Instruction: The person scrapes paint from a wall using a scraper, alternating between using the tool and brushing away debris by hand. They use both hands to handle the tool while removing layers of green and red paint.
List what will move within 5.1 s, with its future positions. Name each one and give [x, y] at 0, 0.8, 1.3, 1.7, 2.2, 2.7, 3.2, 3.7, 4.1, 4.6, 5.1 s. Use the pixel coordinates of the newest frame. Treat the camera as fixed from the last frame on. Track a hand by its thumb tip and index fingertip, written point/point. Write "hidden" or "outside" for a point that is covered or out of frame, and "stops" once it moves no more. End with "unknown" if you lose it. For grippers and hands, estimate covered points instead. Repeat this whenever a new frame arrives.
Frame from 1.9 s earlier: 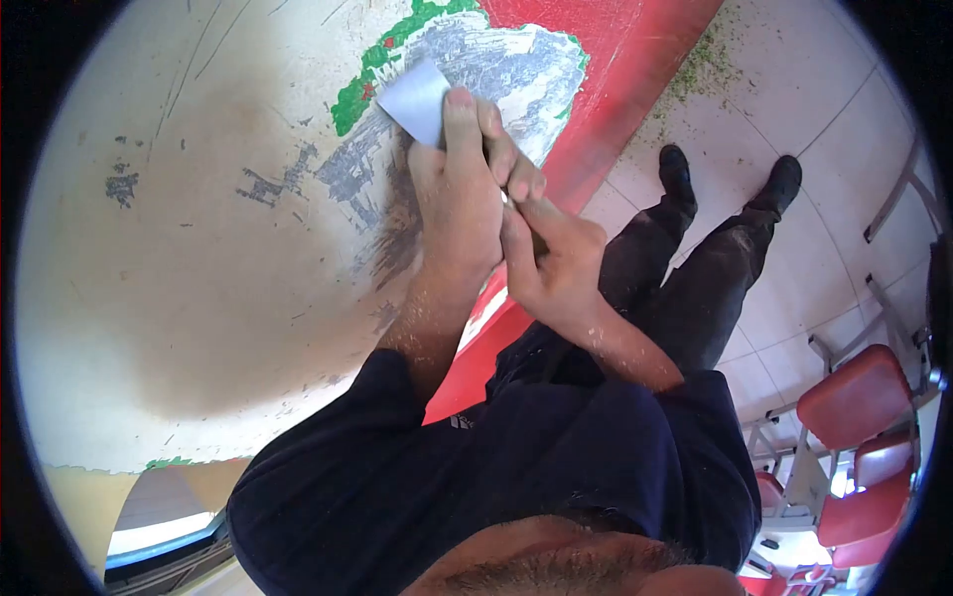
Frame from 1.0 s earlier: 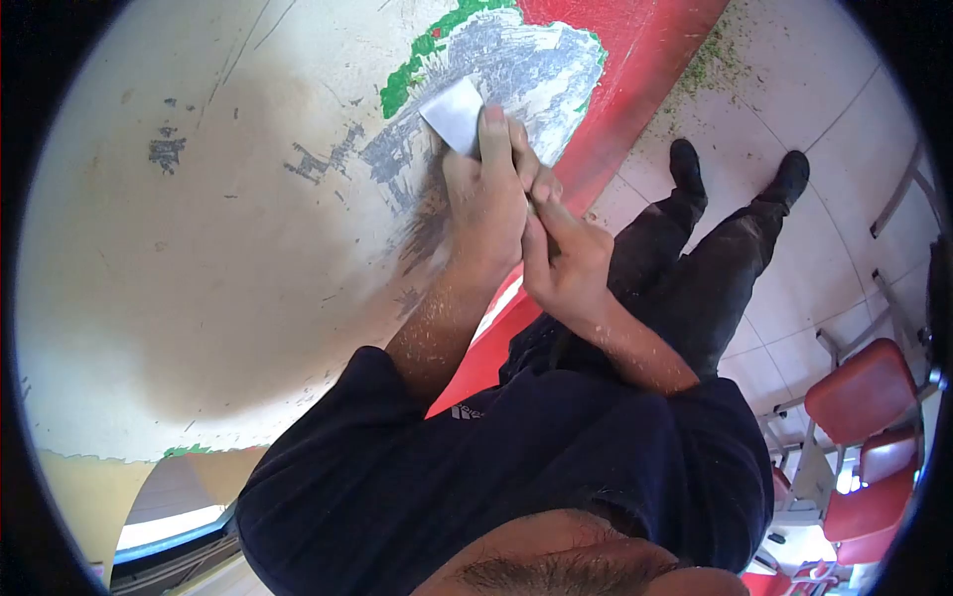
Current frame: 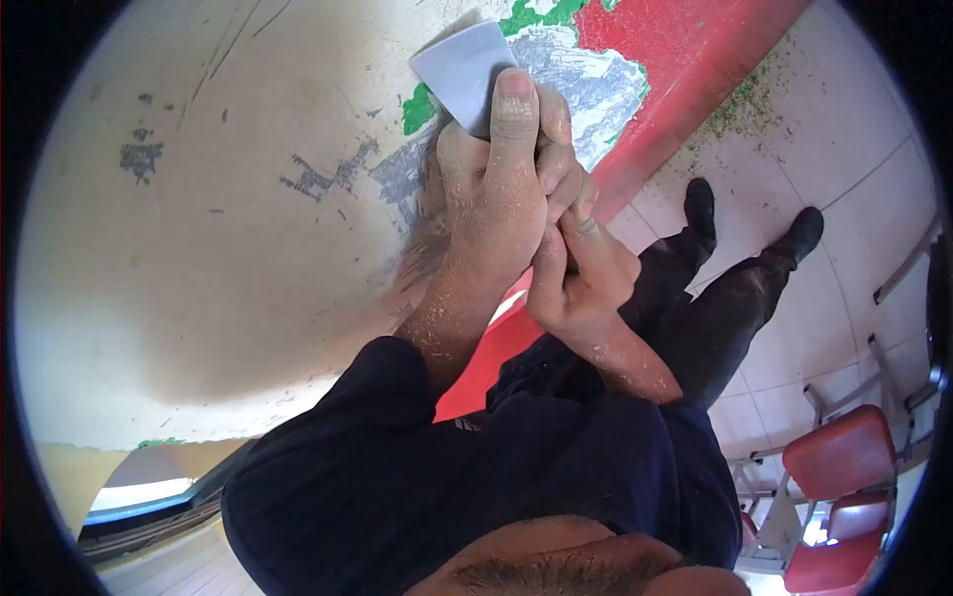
metal paint scraper with wooden handle: [471, 82] [503, 113] [497, 136] [482, 133] [497, 118] [466, 113] [479, 159] [481, 85] [482, 139] [452, 107] [446, 147]
left hand: [506, 83]/[539, 169] [536, 110]/[568, 167] [533, 123]/[562, 186] [520, 124]/[552, 179] [537, 106]/[566, 170] [499, 102]/[539, 167] [512, 138]/[541, 197] [514, 72]/[561, 156] [512, 121]/[542, 187] [489, 93]/[533, 157] [482, 139]/[514, 192]
right hand: [551, 226]/[550, 197] [552, 256]/[556, 231] [555, 257]/[559, 220] [542, 265]/[546, 232] [558, 252]/[559, 218] [541, 251]/[546, 209] [536, 274]/[542, 234] [555, 231]/[559, 190] [546, 253]/[551, 218] [547, 243]/[541, 206] [526, 258]/[522, 237]

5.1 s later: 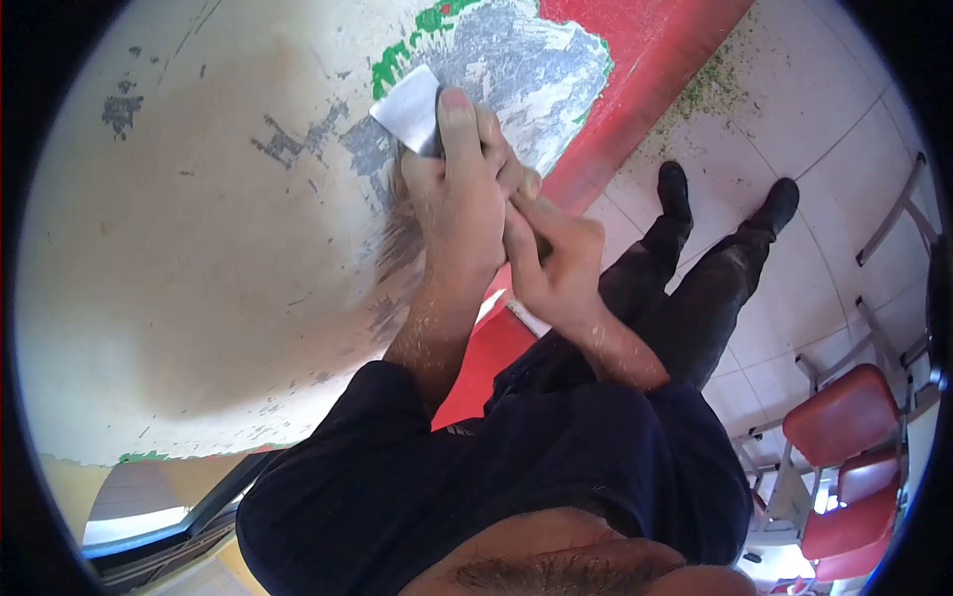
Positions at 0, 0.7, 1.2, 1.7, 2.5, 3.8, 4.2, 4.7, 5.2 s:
metal paint scraper with wooden handle: [415, 116] [609, 97] [860, 258] [885, 259] [793, 370] [459, 175] [444, 102] [425, 84] [429, 77]
left hand: [450, 100]/[486, 152] [504, 195]/[404, 74] [552, 101]/[566, 45] [582, 125]/[615, 83] [427, 297]/[561, 304] [470, 170]/[544, 173] [471, 106]/[525, 124] [463, 87]/[517, 116] [465, 79]/[520, 114]
right hand: [503, 225]/[497, 205] [665, 189]/[626, 195] [855, 290]/[841, 280] [878, 301]/[861, 286] [769, 414]/[753, 377] [525, 288]/[525, 234] [507, 229]/[505, 190] [496, 214]/[494, 195] [505, 214]/[503, 194]

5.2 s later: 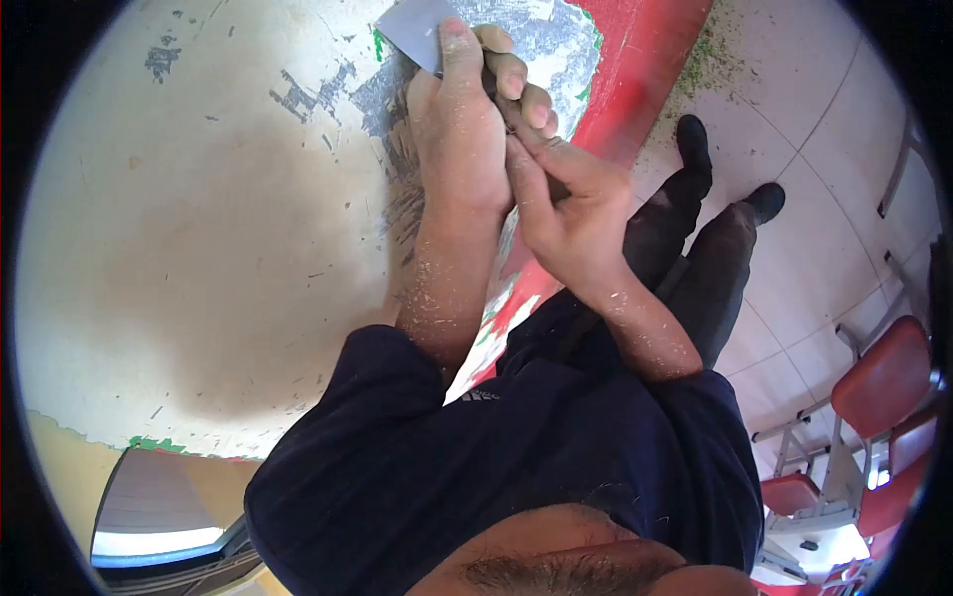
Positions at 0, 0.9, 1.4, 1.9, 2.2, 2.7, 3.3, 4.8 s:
metal paint scraper with wooden handle: [423, 36] [418, 94] [421, 68] [415, 74] [416, 80] [410, 54] [438, 74] [423, 52]
left hand: [453, 30]/[508, 54] [443, 77]/[494, 101] [462, 50]/[507, 76] [458, 55]/[507, 83] [453, 56]/[498, 85] [448, 34]/[498, 58] [469, 51]/[517, 74] [475, 31]/[517, 56]
right hand: [513, 155]/[508, 137] [507, 185]/[500, 177] [515, 170]/[511, 163] [519, 178]/[512, 164] [503, 167]/[498, 154] [510, 146]/[499, 131] [526, 161]/[516, 151] [533, 150]/[522, 144]

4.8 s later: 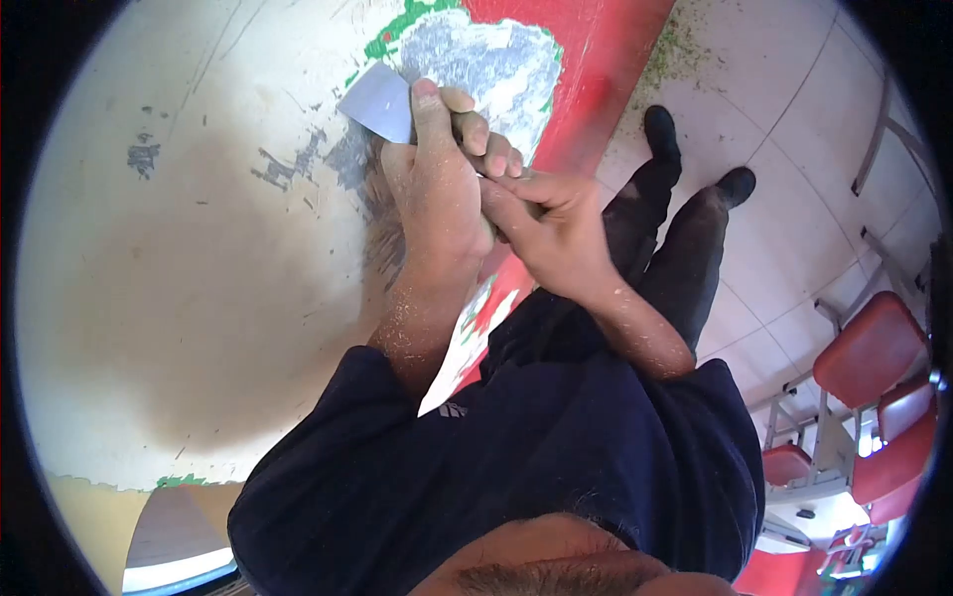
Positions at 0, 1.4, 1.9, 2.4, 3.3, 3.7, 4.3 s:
metal paint scraper with wooden handle: [387, 107] [411, 99] [422, 96] [410, 87] [421, 101] [358, 45] [455, 56]
left hand: [434, 83]/[475, 106] [439, 63]/[481, 90] [457, 72]/[502, 94] [444, 68]/[487, 92] [460, 79]/[498, 98] [412, 38]/[466, 65] [478, 46]/[523, 64]
right hand: [495, 192]/[486, 184] [494, 181]/[491, 176] [517, 182]/[513, 190] [504, 172]/[501, 180] [504, 180]/[502, 193] [477, 147]/[469, 146] [529, 160]/[519, 128]

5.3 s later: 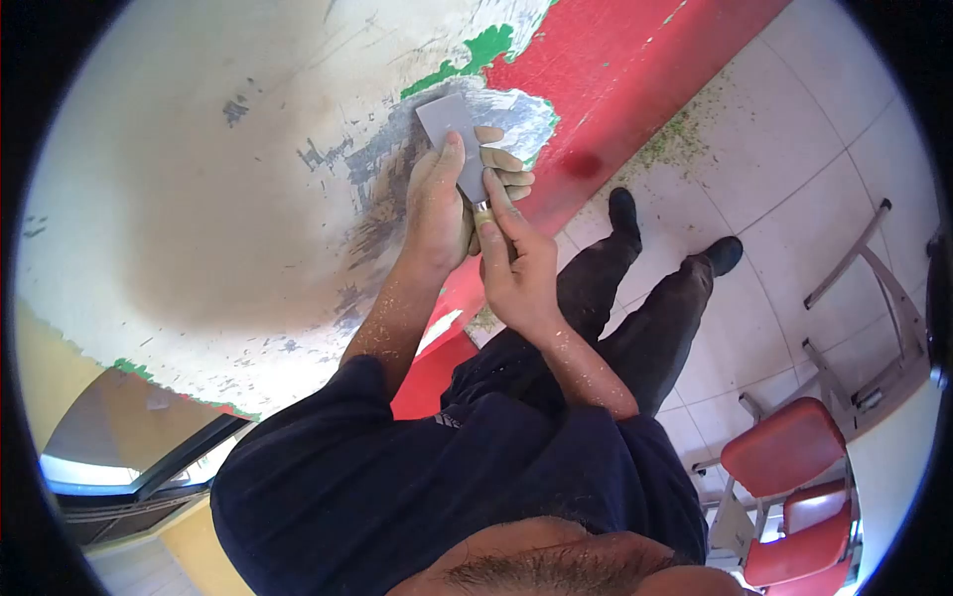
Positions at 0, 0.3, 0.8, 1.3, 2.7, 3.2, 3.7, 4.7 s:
metal paint scraper with wooden handle: [453, 131] [438, 115] [434, 85] [431, 94] [438, 91] [444, 96] [424, 116] [453, 125]
left hand: [444, 132]/[491, 135] [442, 121]/[479, 135] [447, 101]/[471, 132] [450, 104]/[473, 131] [463, 102]/[485, 121] [470, 101]/[487, 122] [457, 116]/[472, 135] [484, 127]/[499, 147]
right hand: [485, 223]/[488, 173] [465, 212]/[467, 170] [468, 203]/[467, 167] [464, 198]/[465, 176] [467, 199]/[468, 186] [472, 185]/[472, 173] [461, 202]/[457, 203] [479, 208]/[478, 210]

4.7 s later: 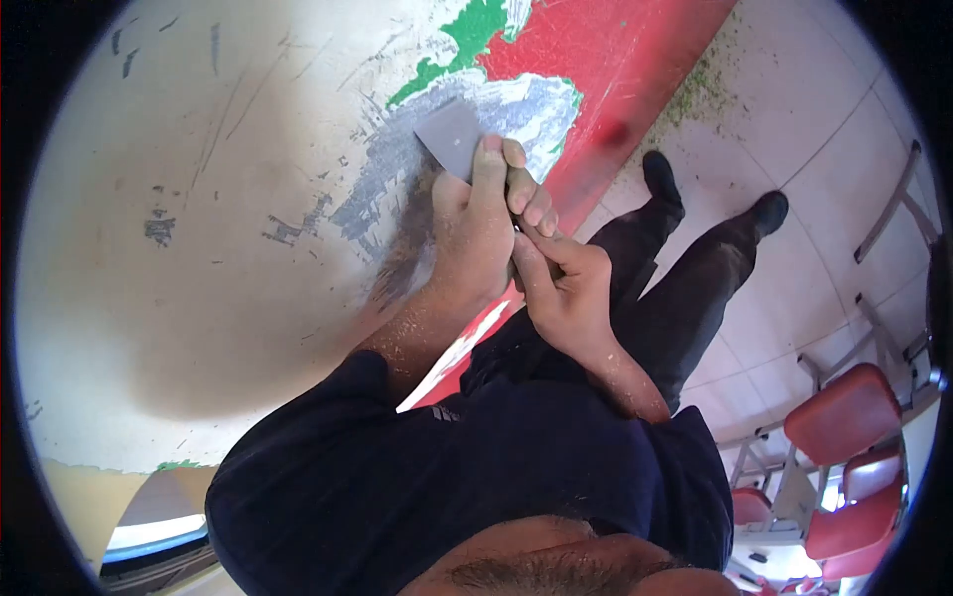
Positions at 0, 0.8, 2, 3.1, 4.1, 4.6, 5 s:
metal paint scraper with wooden handle: [454, 140] [462, 94] [444, 128] [485, 113] [487, 88] [496, 68] [471, 128]
left hand: [494, 137]/[520, 161] [504, 95]/[533, 129] [489, 118]/[512, 146] [521, 103]/[545, 133] [526, 88]/[553, 125] [536, 68]/[562, 100] [516, 117]/[534, 145]
right hand: [510, 238]/[508, 239] [512, 207]/[516, 181] [512, 220]/[517, 234] [524, 208]/[523, 191] [537, 201]/[536, 184] [537, 177]/[537, 160] [523, 219]/[529, 229]

